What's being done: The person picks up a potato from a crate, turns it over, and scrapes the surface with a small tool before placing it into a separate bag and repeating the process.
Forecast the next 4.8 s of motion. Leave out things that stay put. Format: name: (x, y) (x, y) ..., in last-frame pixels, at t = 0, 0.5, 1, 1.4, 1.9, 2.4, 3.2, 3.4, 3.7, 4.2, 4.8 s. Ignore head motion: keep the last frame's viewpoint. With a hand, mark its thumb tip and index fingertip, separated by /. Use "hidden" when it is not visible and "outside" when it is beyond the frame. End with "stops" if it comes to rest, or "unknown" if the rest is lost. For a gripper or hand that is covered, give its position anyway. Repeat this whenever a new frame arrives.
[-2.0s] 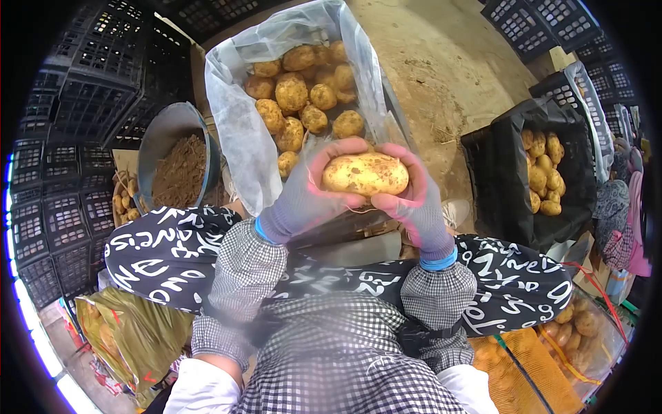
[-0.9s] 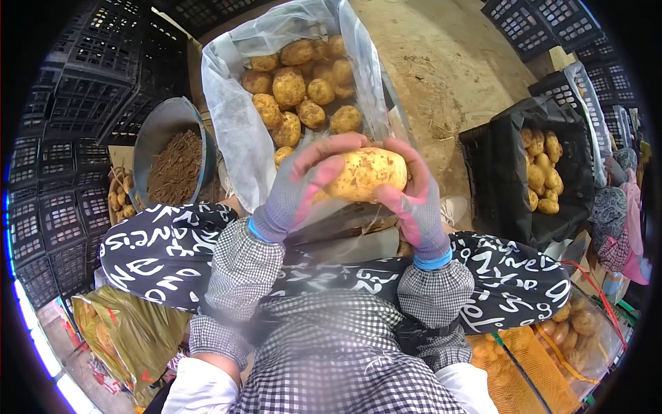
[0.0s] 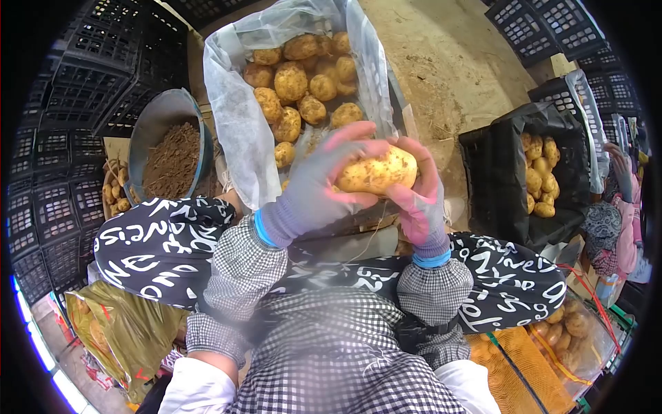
long speckled yellow potato: (376, 171) (380, 169) (393, 180) (392, 178) (404, 177) (355, 158) (359, 149) stops
small scraper with green cord: hidden hidden hidden (399, 127) hidden hidden (420, 137) (404, 136) (378, 146) (365, 153) (397, 141)
left hand: (372, 195)/(383, 149) (374, 203)/(373, 142) (383, 219)/(388, 166) (368, 207)/(372, 171) (379, 215)/(385, 164) (325, 137)/(339, 126) (334, 139)/(347, 136) (335, 138)/(341, 133) (342, 144)/(345, 129) (346, 150)/(348, 130) (343, 150)/(347, 129)
right hand: (393, 188)/(400, 140) (424, 173)/(392, 139) (438, 190)/(404, 140) (423, 187)/(404, 141) (431, 166)/(386, 151) (370, 172)/(364, 152) (437, 160)/(429, 136) (423, 160)/(417, 134) (396, 167)/(387, 142) (384, 175)/(381, 147) (408, 162)/(403, 137)

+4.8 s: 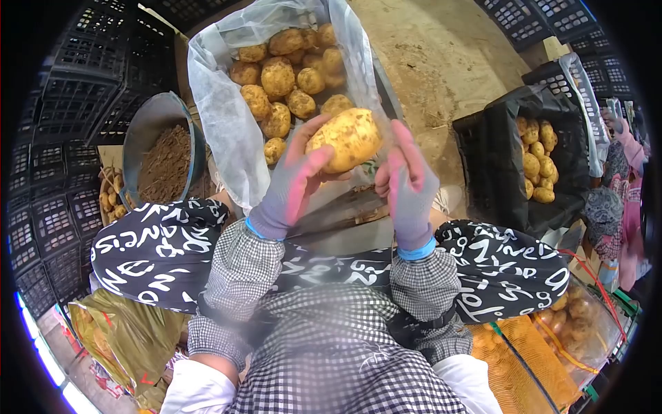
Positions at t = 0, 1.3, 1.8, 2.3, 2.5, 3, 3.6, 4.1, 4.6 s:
long speckled yellow potato: (344, 140) (370, 147) (365, 157) (545, 151) (545, 148) (546, 141) stops
round yellow potato: (310, 81) (310, 81) (310, 81) (310, 81) (315, 76) (355, 90) (354, 155) (339, 156) (356, 162)
small scraper with green cord: (384, 129) (416, 111) (411, 104) (526, 162) (517, 147) (390, 107) (411, 121) (394, 127) (389, 124)
left hand: (326, 142)/(331, 120) (362, 182)/(354, 121) (341, 162)/(350, 135) (305, 98)/(289, 84) (319, 92)/(311, 71) (367, 121)/(352, 61) (338, 156)/(336, 117) (347, 187)/(334, 121) (350, 200)/(354, 129)
right hand: (396, 151)/(390, 125) (383, 168)/(396, 116) (359, 184)/(382, 122) (551, 172)/(545, 149) (535, 155)/(526, 128) (410, 126)/(404, 111) (357, 191)/(373, 129) (376, 158)/(369, 128) (399, 164)/(369, 128)

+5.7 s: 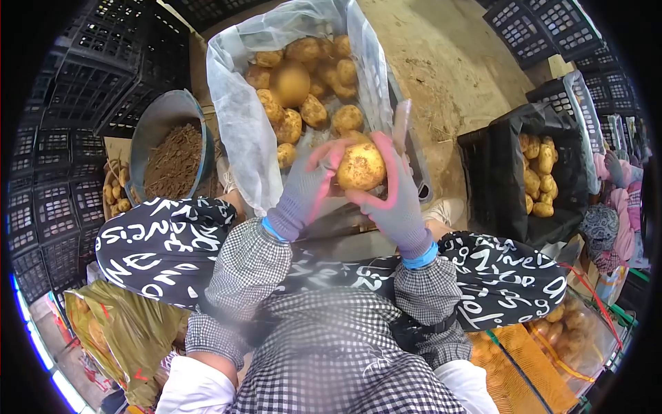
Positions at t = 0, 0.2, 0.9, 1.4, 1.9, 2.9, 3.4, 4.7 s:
round yellow potato: (361, 167) (365, 171) (359, 152) (357, 154) (355, 152) (386, 159) hidden hidden
small scraper with green cord: (401, 124) (400, 127) (361, 152) (371, 146) (364, 151) hidden hidden (475, 125)
left hand: (338, 149)/(354, 144) (350, 152)/(357, 147) (345, 147)/(345, 134) (337, 144)/(348, 136) (328, 143)/(347, 135) (345, 153)/(362, 135) (342, 102)/(352, 97) (342, 143)/(343, 121)
right hand: (358, 186)/(378, 139) (386, 167)/(382, 143) (384, 177)/(380, 148) (391, 170)/(386, 143) (392, 175)/(384, 145) (390, 162)/(375, 150) unknown

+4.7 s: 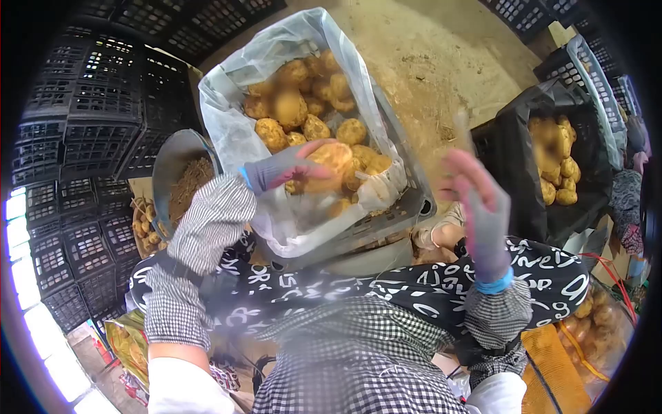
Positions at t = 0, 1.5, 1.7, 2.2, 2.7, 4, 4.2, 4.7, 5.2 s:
oval yellow potato: hidden (350, 170) (340, 176) (358, 201) (368, 212) (359, 197) (360, 197) (371, 201) (367, 207)
small scraper with green cord: (463, 132) hidden hidden (497, 147) (389, 164) (376, 179) (363, 190) (391, 177) (403, 165)
left hand: (331, 173)/(335, 145) (359, 174)/(352, 156) (341, 166)/(344, 156) (362, 229)/(372, 159) (347, 221)/(362, 182) (360, 222)/(351, 171) (359, 222)/(352, 173) (359, 222)/(361, 180) (366, 236)/(363, 180)

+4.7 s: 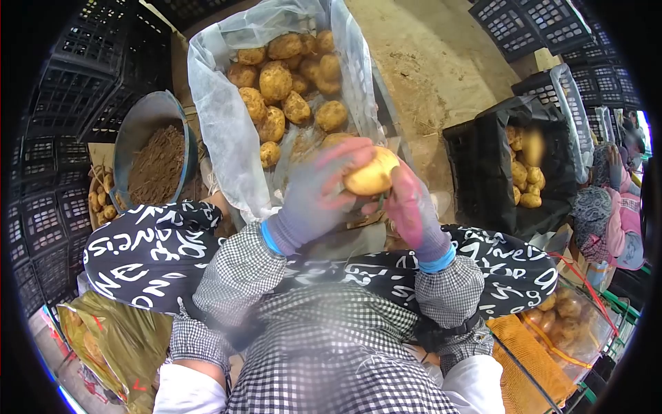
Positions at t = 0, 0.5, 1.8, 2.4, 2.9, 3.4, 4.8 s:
round dirt-speckled potato: (331, 116) (331, 116) (339, 111) (370, 163) (364, 186) (478, 152) hidden
small scraper with green cord: (393, 150) (412, 137) (505, 144) hidden hidden (464, 128) hidden
left hand: (355, 192)/(367, 147) (363, 207)/(367, 148) (348, 104)/(346, 95) (354, 143)/(364, 143) (366, 147)/(362, 158) (339, 153)/(340, 134) (360, 195)/(344, 123)
right hand: (392, 174)/(381, 150) (384, 183)/(382, 145) (504, 155)/(494, 135) (364, 188)/(397, 133) (386, 178)/(361, 161) (509, 163)/(492, 139) (377, 198)/(392, 129)

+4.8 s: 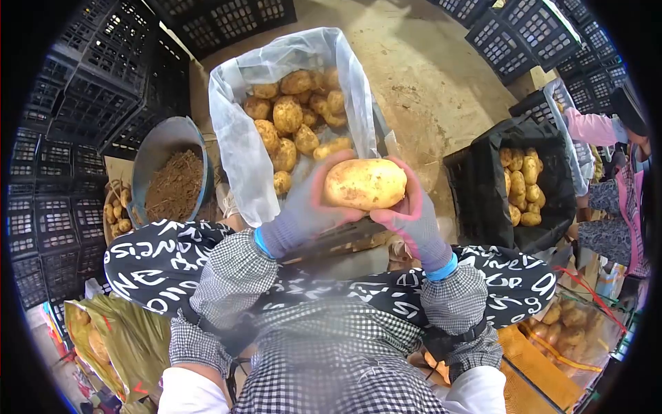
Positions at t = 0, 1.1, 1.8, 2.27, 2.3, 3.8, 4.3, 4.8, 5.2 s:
large smooth yellow potato: (365, 183) (359, 195) (385, 193) hidden hidden (515, 166) stops
small oval yellow potato: hidden hidden hidden (311, 206) (311, 206) (358, 190) (351, 188) (378, 185) hidden
small scraper with green cord: hidden hidden hidden (504, 163) (499, 158) hidden (385, 157) (447, 154) (489, 153)
left hand: (360, 214)/(347, 154) (361, 213)/(352, 163) (338, 165)/(352, 159) (318, 211)/(306, 185) (319, 212)/(306, 186) (360, 205)/(360, 166) (363, 214)/(350, 155) (346, 172)/(353, 155) (360, 222)/(356, 219)
right hand: (373, 215)/(387, 158) (368, 223)/(377, 169) (390, 210)/(397, 171) (511, 172)/(509, 157) (510, 170)/(504, 153) (365, 217)/(375, 168) (380, 190)/(379, 169) (389, 195)/(384, 165) (498, 175)/(492, 152)

